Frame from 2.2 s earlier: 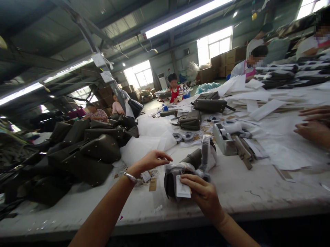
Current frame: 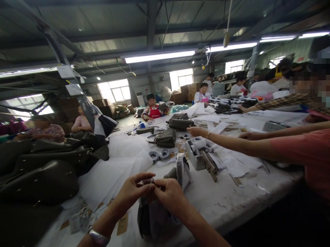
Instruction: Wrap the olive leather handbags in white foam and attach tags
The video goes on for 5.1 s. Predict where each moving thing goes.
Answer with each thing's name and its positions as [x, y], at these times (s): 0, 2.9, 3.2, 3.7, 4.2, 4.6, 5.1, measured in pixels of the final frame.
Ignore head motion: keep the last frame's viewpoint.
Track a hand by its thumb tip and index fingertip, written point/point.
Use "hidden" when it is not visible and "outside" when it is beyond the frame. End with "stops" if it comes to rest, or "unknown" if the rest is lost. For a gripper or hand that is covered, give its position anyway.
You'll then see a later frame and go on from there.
foam-wrapped olive handbag: [164, 199] [219, 102] [223, 106] stops
olive leather handbag with gold clasp: [166, 139] [166, 139] [166, 139] [165, 137] [169, 152] [175, 199] [183, 204]
left hand: [154, 184]/[154, 177] [172, 147]/[173, 148] [173, 158]/[174, 159] [168, 157]/[170, 158] [156, 159]/[160, 157] [153, 202]/[156, 202] [171, 206]/[165, 189]
right hand: [153, 186]/[148, 192] [213, 112]/[211, 114] [171, 133]/[173, 135] [170, 132]/[170, 134] [178, 153]/[187, 140] [211, 180]/[214, 170] [215, 197]/[216, 188]

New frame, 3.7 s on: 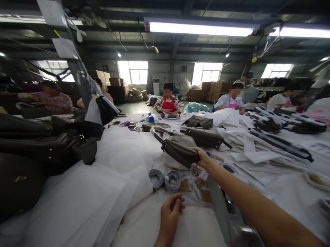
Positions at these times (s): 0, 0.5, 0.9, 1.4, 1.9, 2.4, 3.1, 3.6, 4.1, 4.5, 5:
olive leather handbag with gold clasp: [179, 152] outside outside outside outside outside outside outside outside outside outside
left hand: [180, 198]/[181, 197] outside/[170, 235] outside unknown
right hand: [189, 147]/[187, 150] outside/[264, 238] unknown

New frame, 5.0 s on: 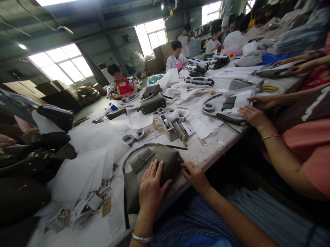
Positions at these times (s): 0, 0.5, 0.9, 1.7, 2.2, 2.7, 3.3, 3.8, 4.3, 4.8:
olive leather handbag with gold clasp: [152, 174] [152, 175] [152, 175] [152, 174] [150, 175] [149, 178] [145, 183] stops
left hand: [166, 179]/[162, 161] [167, 179]/[162, 161] [167, 179]/[162, 161] [167, 179]/[162, 161] [167, 179]/[162, 162] [167, 179]/[162, 162] [182, 198]/[183, 193] [164, 240]/[164, 243] outside/[105, 246] outside
right hand: [184, 167]/[181, 166] [184, 168]/[181, 165] [183, 165]/[182, 164] [184, 175]/[183, 176] [195, 167]/[197, 171] [197, 169]/[201, 159] [183, 194]/[183, 206] [162, 230]/[167, 239] [145, 213]/[143, 209] [142, 212]/[140, 212]

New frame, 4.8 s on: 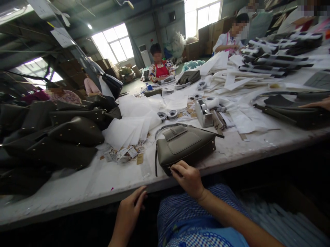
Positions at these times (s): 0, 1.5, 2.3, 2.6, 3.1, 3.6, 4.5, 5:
left hand: [145, 193]/[147, 186] [164, 164]/[163, 164] [163, 171]/[160, 167] [164, 170]/[164, 168] [163, 170]/[165, 167] [165, 176]/[166, 174] [170, 175]/[171, 174] [184, 176]/[183, 175]
right hand: [173, 169]/[171, 169] [171, 158]/[168, 151] [171, 160]/[168, 152] [171, 160]/[168, 152] [171, 160]/[168, 152] [177, 161]/[171, 157] [178, 162]/[172, 161] [189, 176]/[186, 172]

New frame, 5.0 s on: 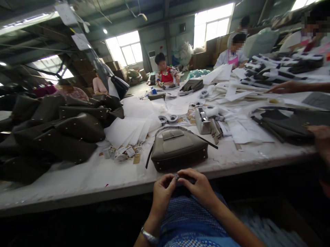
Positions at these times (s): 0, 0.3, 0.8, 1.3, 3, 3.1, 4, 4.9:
olive leather handbag with gold clasp: [178, 148] [178, 148] [178, 148] [178, 148] [178, 148] [175, 148] [184, 151] [184, 167]
left hand: [175, 178]/[175, 178] [189, 176]/[187, 178] [194, 167]/[198, 164] [164, 150]/[163, 146] unknown
right hand: [180, 178]/[178, 175] [189, 174]/[187, 175] [211, 157]/[210, 157] [230, 154]/[228, 151] [204, 136]/[203, 131] [198, 132]/[196, 134] [195, 125]/[181, 124] [187, 152]/[182, 139]

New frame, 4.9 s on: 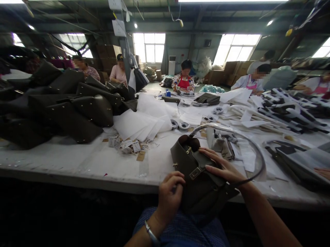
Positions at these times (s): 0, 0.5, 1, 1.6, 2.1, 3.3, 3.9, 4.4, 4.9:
olive leather handbag with gold clasp: [201, 182] [203, 182] [203, 197] [203, 201] [205, 205] [204, 203] [204, 203] [202, 200] [202, 195]
left hand: [181, 182]/[185, 180] [186, 160]/[187, 161] [202, 172]/[204, 167] [203, 182]/[208, 178] [202, 186]/[207, 184] [201, 181]/[204, 182] [202, 181]/[202, 182] [203, 173]/[202, 174] [182, 146]/[184, 143]
right hand: [206, 167]/[200, 151] [212, 163]/[206, 156] [213, 177]/[203, 175] [216, 183]/[206, 181] [217, 186]/[207, 183] [218, 188]/[209, 187] [217, 188]/[208, 188] [211, 189]/[204, 187] [211, 195]/[202, 191]

